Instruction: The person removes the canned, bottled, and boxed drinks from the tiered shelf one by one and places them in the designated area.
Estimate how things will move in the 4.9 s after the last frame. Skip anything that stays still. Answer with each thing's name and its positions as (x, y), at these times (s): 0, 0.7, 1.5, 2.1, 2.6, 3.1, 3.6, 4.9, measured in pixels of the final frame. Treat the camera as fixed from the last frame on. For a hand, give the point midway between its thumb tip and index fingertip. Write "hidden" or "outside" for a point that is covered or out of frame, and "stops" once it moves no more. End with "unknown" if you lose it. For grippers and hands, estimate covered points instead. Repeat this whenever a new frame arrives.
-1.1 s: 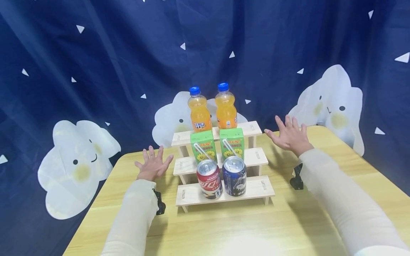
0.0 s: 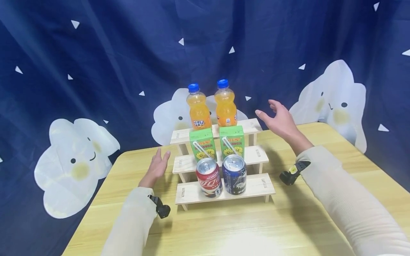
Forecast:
orange soda bottle with blue cap: (226, 106) (226, 106) (225, 105) (226, 105) (230, 105) (246, 103) (252, 103) (267, 102)
left hand: (162, 150) (178, 160) stops
right hand: (264, 104) (252, 101) (230, 101) (223, 103) (228, 103) (244, 101) (251, 99) (265, 97)

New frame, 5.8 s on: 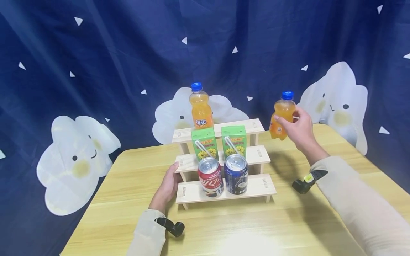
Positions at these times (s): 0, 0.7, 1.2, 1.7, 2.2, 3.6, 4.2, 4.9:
orange soda bottle with blue cap: (283, 116) (286, 132) (284, 140) stops
right hand: (282, 112) (286, 130) (288, 135) (289, 136) (290, 137) (292, 114) (277, 98) (234, 96)

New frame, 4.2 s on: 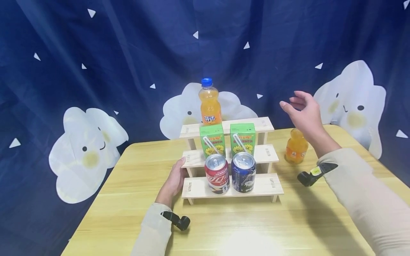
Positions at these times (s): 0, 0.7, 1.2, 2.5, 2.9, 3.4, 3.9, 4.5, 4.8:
orange soda bottle with blue cap: (210, 104) (210, 104) (210, 104) (209, 104) (210, 103) (217, 104) (226, 105) (245, 101) (252, 101)
right hand: (289, 96) (244, 93) (225, 95) (209, 95) (209, 96) (215, 97) (226, 95) (246, 93) (254, 92)

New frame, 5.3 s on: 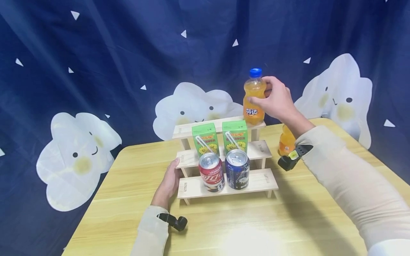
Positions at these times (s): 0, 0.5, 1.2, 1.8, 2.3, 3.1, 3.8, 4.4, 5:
orange soda bottle with blue cap: (254, 98) (272, 96) (296, 96) (315, 95) (323, 107) (320, 128) (316, 136) (316, 138) (317, 139)
right hand: (255, 87) (274, 86) (300, 85) (319, 83) (325, 97) (322, 120) (319, 127) (319, 130) (322, 127)

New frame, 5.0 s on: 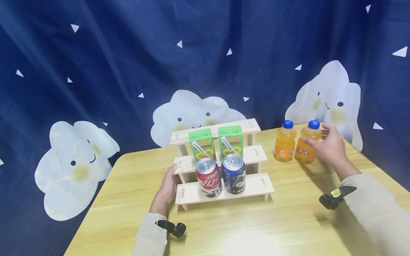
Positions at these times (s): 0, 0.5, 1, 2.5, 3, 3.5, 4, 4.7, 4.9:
green drink carton with straw: (231, 142) (231, 142) (231, 142) (231, 141) (234, 141) (239, 141) (246, 142) (263, 139) (270, 138)
right hand: (315, 130) (320, 122) (296, 125) (234, 139) (237, 139) (243, 139) (250, 139) (268, 136) (276, 135)

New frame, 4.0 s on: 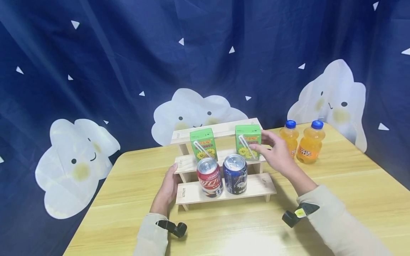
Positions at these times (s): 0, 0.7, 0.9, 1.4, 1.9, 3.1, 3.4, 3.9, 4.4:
green drink carton with straw: (248, 142) (265, 139) (273, 138) (287, 141) (289, 152) (288, 158) stops
right hand: (252, 139) (270, 136) (278, 135) (292, 140) (295, 151) (296, 155) (298, 152) (297, 140) (254, 133)

